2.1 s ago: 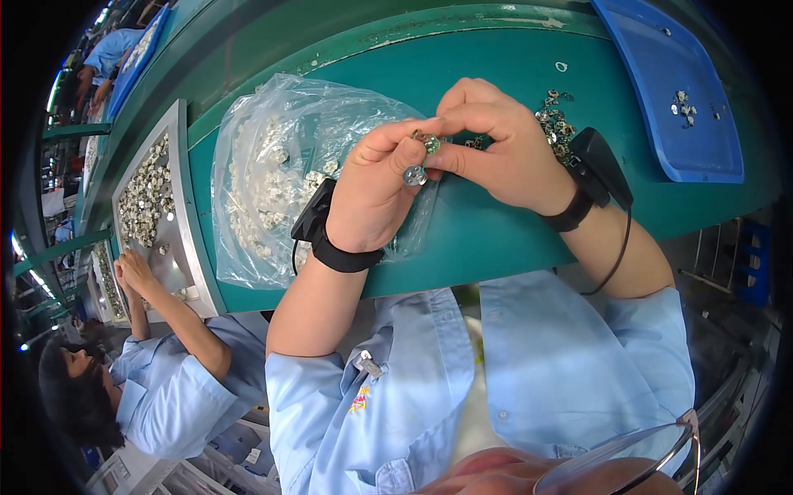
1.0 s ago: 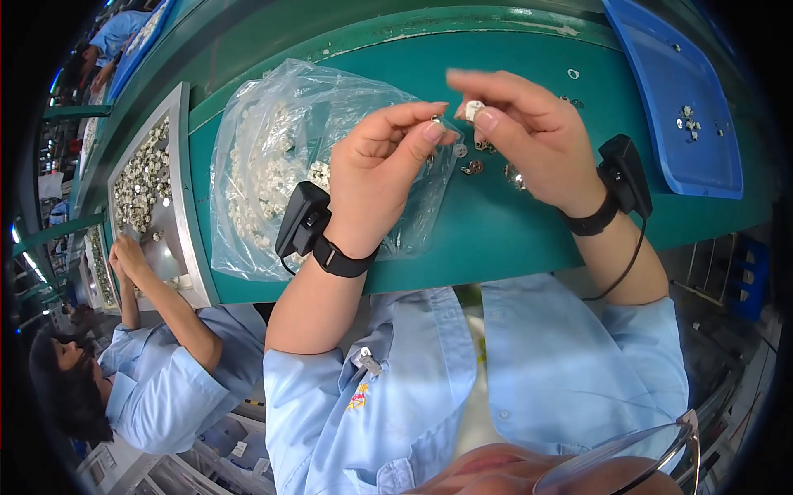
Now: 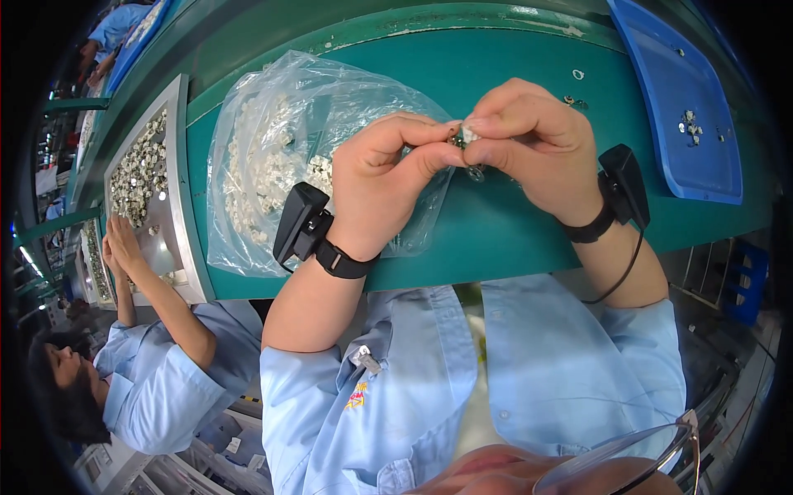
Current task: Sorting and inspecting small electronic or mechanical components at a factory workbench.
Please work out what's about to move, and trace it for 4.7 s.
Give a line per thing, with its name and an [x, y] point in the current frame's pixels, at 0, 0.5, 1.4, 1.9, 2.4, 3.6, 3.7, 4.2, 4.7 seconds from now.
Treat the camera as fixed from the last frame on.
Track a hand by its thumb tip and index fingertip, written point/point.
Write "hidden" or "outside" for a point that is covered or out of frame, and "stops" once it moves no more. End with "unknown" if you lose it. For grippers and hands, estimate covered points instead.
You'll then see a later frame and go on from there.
small green circuit board with wired metal disc: [457, 140] [457, 140] [449, 141] [450, 152] [466, 123] hidden hidden hidden hidden
small white plastic housing: [470, 132] [464, 126] [446, 131] [451, 133] [465, 114] hidden hidden hidden hidden
small green circuit board with wired metal disc: hidden hidden hidden hidden hidden [492, 139] [484, 136] [468, 140] [465, 155]
left hand: [453, 154]/[450, 132] [447, 149]/[440, 120] [444, 151]/[430, 143] [431, 126]/[440, 133] [435, 123]/[438, 108] [436, 135]/[440, 113] [438, 137]/[441, 111] [456, 144]/[462, 123] [451, 141]/[459, 129]
right hand: [479, 148]/[474, 129] [472, 137]/[470, 120] [471, 151]/[457, 140] [469, 143]/[461, 121] [492, 116]/[487, 97] [498, 150]/[486, 132] [497, 141]/[484, 125] [487, 134]/[470, 118] [474, 142]/[461, 122]

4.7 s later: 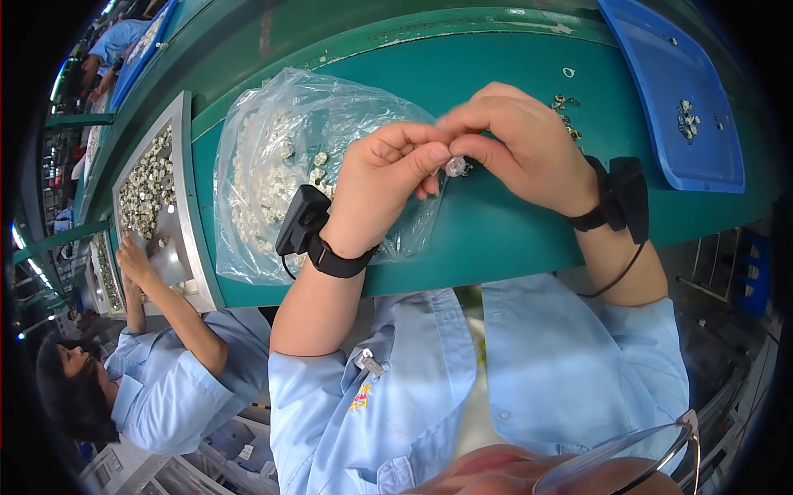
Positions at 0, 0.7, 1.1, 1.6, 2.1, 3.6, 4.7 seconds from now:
small green circuit board with wired metal disc: [455, 161] [439, 141] [417, 134] [413, 131] [421, 130] [442, 140] [448, 149]
small white plastic housing: hidden hidden hidden [437, 140] [454, 122] [451, 133] [447, 131]
left hand: [440, 147]/[449, 135] [423, 138]/[439, 124] [404, 131]/[415, 110] [397, 124]/[406, 100] [409, 133]/[416, 101] [432, 152]/[432, 126] [439, 158]/[436, 133]
right hand: [462, 147]/[448, 129] [461, 158]/[454, 136] [449, 181]/[444, 152] [455, 149]/[438, 125] [468, 136]/[447, 112] [459, 149]/[449, 123] [465, 136]/[450, 123]

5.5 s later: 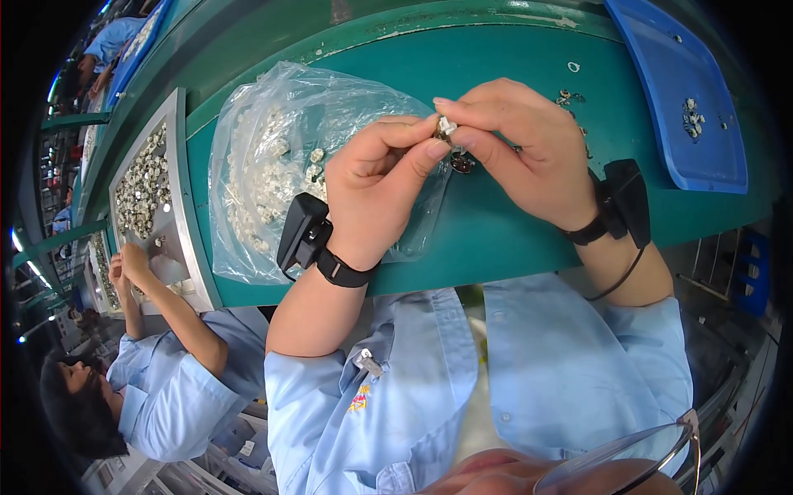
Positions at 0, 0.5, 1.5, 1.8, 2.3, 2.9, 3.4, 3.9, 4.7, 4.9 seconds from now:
small green circuit board with wired metal disc: [450, 141] [446, 144] [444, 155] [568, 20] hidden hidden hidden hidden hidden hidden
small white plastic housing: [446, 125] [443, 135] [444, 141] [539, 23] hidden hidden hidden hidden hidden hidden
small green circuit board with wired metal disc: hidden hidden hidden [485, 129] [485, 129] [485, 132] [459, 142] [456, 145] [432, 133] [401, 118]
left hand: [439, 151]/[434, 123] [439, 153]/[434, 131] [418, 133]/[439, 140] [402, 128]/[399, 122] [376, 184]/[362, 167] [409, 140]/[411, 126] [445, 156]/[448, 125] [447, 152]/[445, 126] [420, 127]/[429, 97] [394, 122]/[404, 91]
right hand: [464, 137]/[445, 111] [464, 149]/[446, 127] [451, 162]/[447, 129] [552, 46]/[536, 32] [677, 60]/[655, 41] [492, 133]/[479, 113] [469, 136]/[445, 115] [464, 127]/[439, 90] [442, 165]/[432, 131] [451, 158]/[442, 126]

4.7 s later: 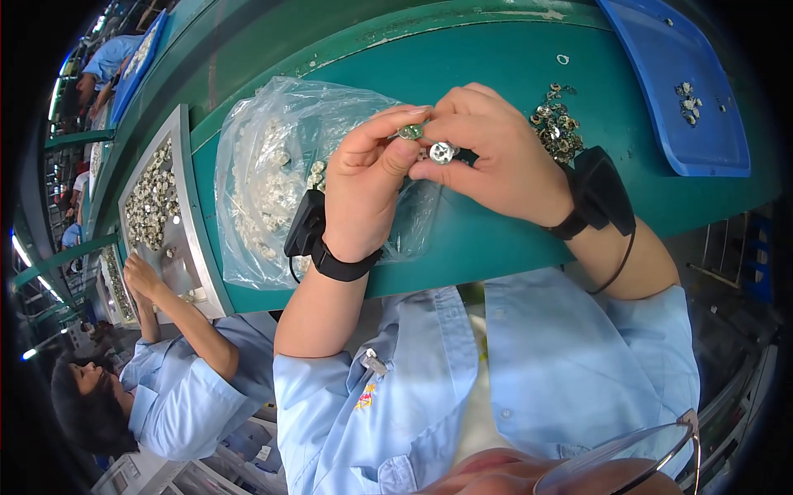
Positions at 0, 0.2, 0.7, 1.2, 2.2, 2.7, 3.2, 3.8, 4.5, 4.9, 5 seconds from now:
small green circuit board with wired metal disc: [419, 137] [387, 125] [429, 148] [435, 145] [434, 150] [437, 156] [429, 159] [428, 170] outside hidden hidden
small white plastic housing: hidden [435, 134] [451, 128] [446, 129] [430, 136] [433, 143] [430, 151] [434, 157] hidden hidden hidden
left hand: [407, 132]/[415, 102] [381, 129]/[390, 98] [420, 147]/[429, 125] [429, 150]/[434, 128] [429, 152]/[430, 140] [428, 156]/[427, 144] [430, 163]/[432, 163] [419, 157]/[443, 157] [380, 151]/[371, 142] [383, 163]/[372, 146] [385, 163]/[372, 147]
right hand: [432, 167]/[419, 135] [439, 160]/[428, 129] [454, 144]/[435, 114] [456, 140]/[435, 112] [449, 147]/[427, 120] [453, 151]/[430, 132] [452, 165]/[423, 144] [446, 174]/[426, 138] [582, 16]/[564, 10] [677, 45]/[653, 26] [631, 20]/[604, 7]

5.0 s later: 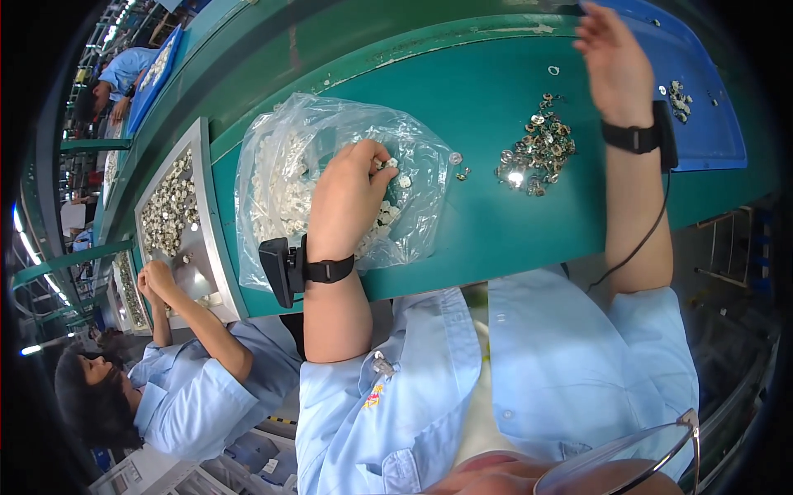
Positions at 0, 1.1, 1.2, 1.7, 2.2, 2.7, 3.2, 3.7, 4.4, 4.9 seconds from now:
small green circuit board with wired metal disc: [461, 170] [449, 160] [448, 158] [422, 154] [390, 136] [390, 139] [421, 149] [413, 147] [423, 149] [437, 161]
small white plastic housing: [392, 162] [430, 198] [430, 198] [430, 198] [430, 198] [429, 177] [442, 138] [443, 135] [441, 138] [431, 152]
left hand: [393, 173]/[381, 159] [432, 169]/[433, 142] [425, 171]/[430, 143] [415, 159]/[423, 133] [386, 141]/[387, 115] [383, 141]/[387, 119] [417, 154]/[420, 131] [405, 147]/[416, 125] [414, 154]/[418, 132] [422, 165]/[418, 144]
right hand: [611, 23]/[586, 14] [472, 159]/[481, 156] [471, 157]/[480, 154] [455, 164]/[462, 163] [432, 188]/[428, 165] [442, 183]/[436, 173] [450, 146]/[445, 132] [450, 149]/[435, 127] [450, 152]/[430, 128] [442, 165]/[430, 145]

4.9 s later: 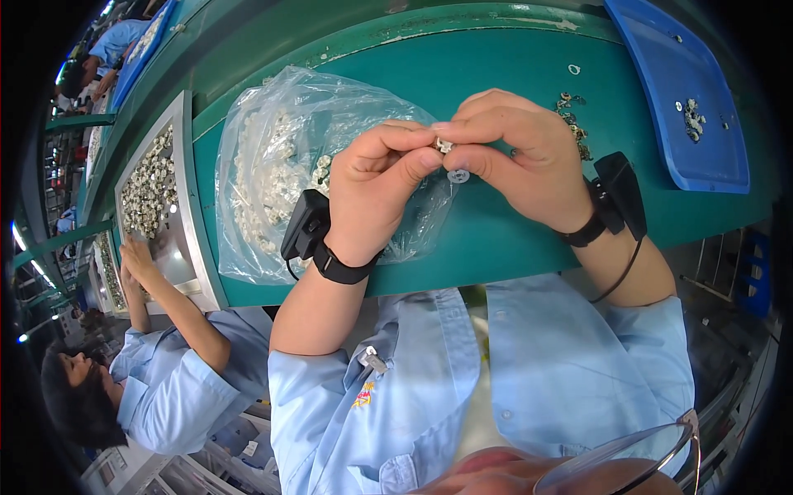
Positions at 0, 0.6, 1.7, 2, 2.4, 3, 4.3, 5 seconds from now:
small white plastic housing: [444, 145] hidden [683, 47] hidden hidden hidden hidden hidden
small white plastic housing: hidden hidden [404, 165] [416, 157] [445, 151] [445, 151] hidden hidden
small white plastic housing: hidden hidden hidden [401, 157] [411, 151] [428, 139] [424, 143] hidden
small green circuit board with wired metal disc: hidden hidden hidden hidden hidden [490, 136] [436, 137] [435, 150]
left hand: [431, 158]/[429, 133] [435, 162]/[432, 144] [390, 157]/[379, 144] [406, 168]/[401, 152] [409, 146]/[407, 131] [431, 149]/[435, 125] [439, 154]/[431, 116] [432, 158]/[433, 132]
right hand: [454, 161]/[445, 137] [452, 173]/[442, 148] [683, 55]/[668, 43] [674, 49]/[657, 36] [495, 145]/[484, 126] [499, 135]/[490, 125] [468, 134]/[456, 121] [460, 154]/[451, 142]

